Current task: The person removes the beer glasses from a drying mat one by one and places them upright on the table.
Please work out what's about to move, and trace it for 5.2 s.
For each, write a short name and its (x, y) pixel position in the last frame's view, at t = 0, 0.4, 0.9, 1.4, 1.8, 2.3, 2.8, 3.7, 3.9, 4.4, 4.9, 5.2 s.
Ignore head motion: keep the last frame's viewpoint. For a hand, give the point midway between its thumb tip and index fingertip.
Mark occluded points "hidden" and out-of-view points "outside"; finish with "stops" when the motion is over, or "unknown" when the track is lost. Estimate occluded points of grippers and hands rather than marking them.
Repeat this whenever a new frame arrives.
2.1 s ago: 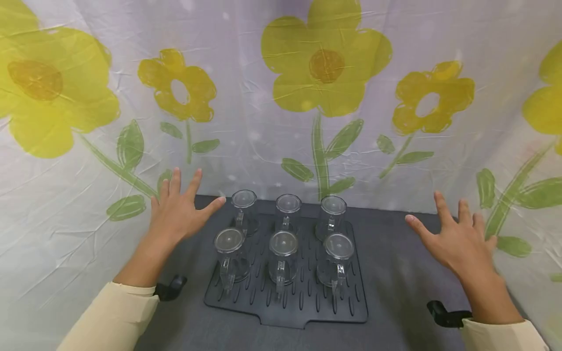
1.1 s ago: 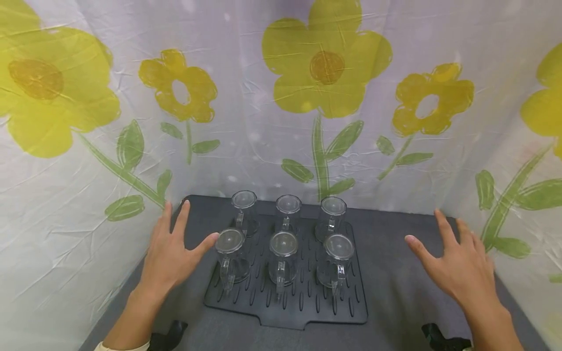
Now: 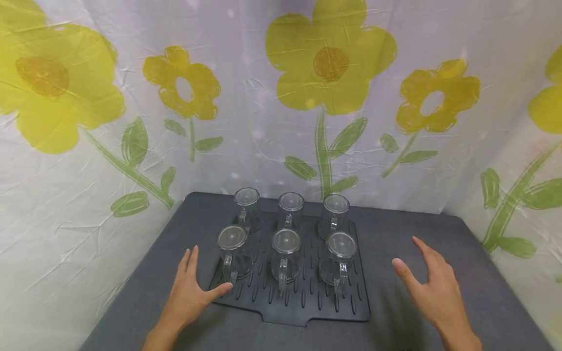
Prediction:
clear beer mug: (337, 258) (337, 258) (337, 258) (337, 258) (337, 258) (337, 258) (337, 258) (344, 256) (352, 250) (355, 246) (357, 251) (357, 254)
left hand: (208, 261) (214, 277) (216, 283) (217, 285) unknown
right hand: (399, 246) (386, 250) (371, 257) (358, 264) (348, 267) (339, 269) (330, 273) (338, 274) (346, 271) (351, 271) (349, 278) (347, 279)

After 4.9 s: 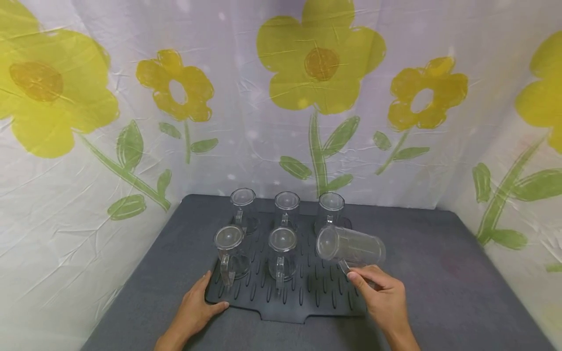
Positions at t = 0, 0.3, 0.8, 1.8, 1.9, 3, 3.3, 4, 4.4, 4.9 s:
clear beer mug: (351, 247) (352, 250) (354, 251) (359, 251) (360, 252) (347, 253) (344, 254) (337, 250) stops
left hand: (214, 287) (214, 287) (209, 283) (227, 250) (239, 249) (312, 249) (312, 249) (306, 247) (307, 251) (310, 257)
right hand: (345, 273) (343, 275) (344, 278) (340, 281) (340, 283) (329, 289) (327, 289) (350, 278) (352, 277) (359, 271)

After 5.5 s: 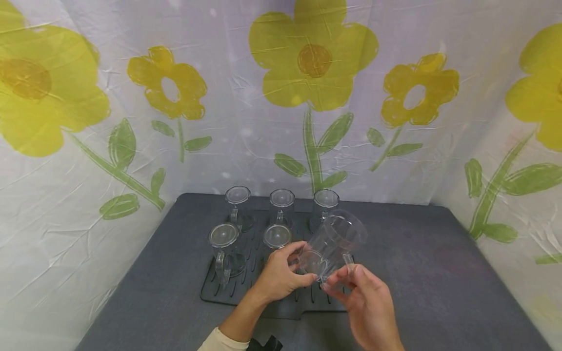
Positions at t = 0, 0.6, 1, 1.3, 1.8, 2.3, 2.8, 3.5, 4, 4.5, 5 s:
clear beer mug: (333, 245) (335, 245) (348, 237) (357, 231) (379, 216) (388, 208) (386, 207) (382, 203) (379, 211) (375, 214) (374, 216)
left hand: (308, 258) (311, 258) (310, 253) (300, 247) (257, 236) (204, 241) (192, 258) (209, 275) (212, 281) (212, 281) unknown
right hand: (342, 270) (334, 275) (346, 270) (355, 264) (375, 246) (384, 234) (382, 229) (380, 220) (377, 224) (374, 226) (373, 228)

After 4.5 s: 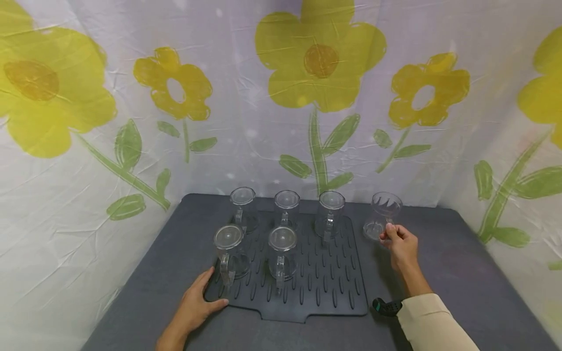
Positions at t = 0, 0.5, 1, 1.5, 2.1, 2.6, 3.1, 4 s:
right hand: (380, 229) (379, 231) (379, 230) (393, 224) (408, 221) (401, 231) (379, 235) (312, 250)

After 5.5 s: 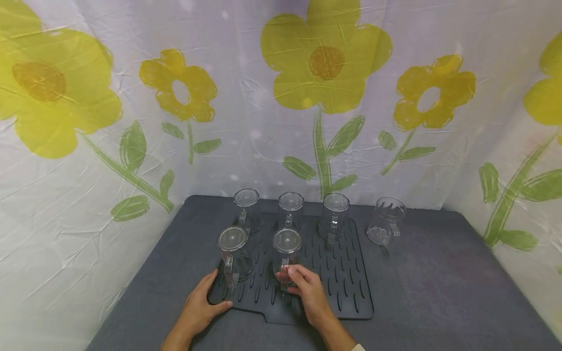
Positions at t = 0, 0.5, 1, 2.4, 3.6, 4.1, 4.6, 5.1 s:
clear beer mug: (286, 254) (286, 254) (290, 254) (341, 242) (355, 245) (351, 250) (344, 254) (337, 257)
left hand: (219, 285) (220, 285) (220, 285) (220, 285) (214, 264) (253, 256) (285, 250) (303, 251)
right hand: (280, 269) (275, 272) (283, 271) (338, 263) (337, 275) (330, 281) (322, 287) (316, 291)

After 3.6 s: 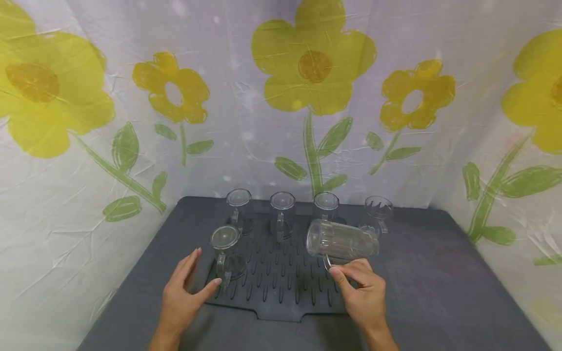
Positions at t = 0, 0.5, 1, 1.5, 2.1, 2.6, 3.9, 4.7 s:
clear beer mug: (342, 241) (339, 245) (332, 249) (325, 252) (318, 253) (318, 253) (316, 246) (324, 244)
left hand: (206, 262) (244, 253) (276, 246) (293, 248) (289, 249) (288, 250) (294, 260) (295, 256)
right hand: (326, 270) (319, 275) (311, 281) (306, 286) (325, 269) (328, 274) (321, 264) (324, 271)

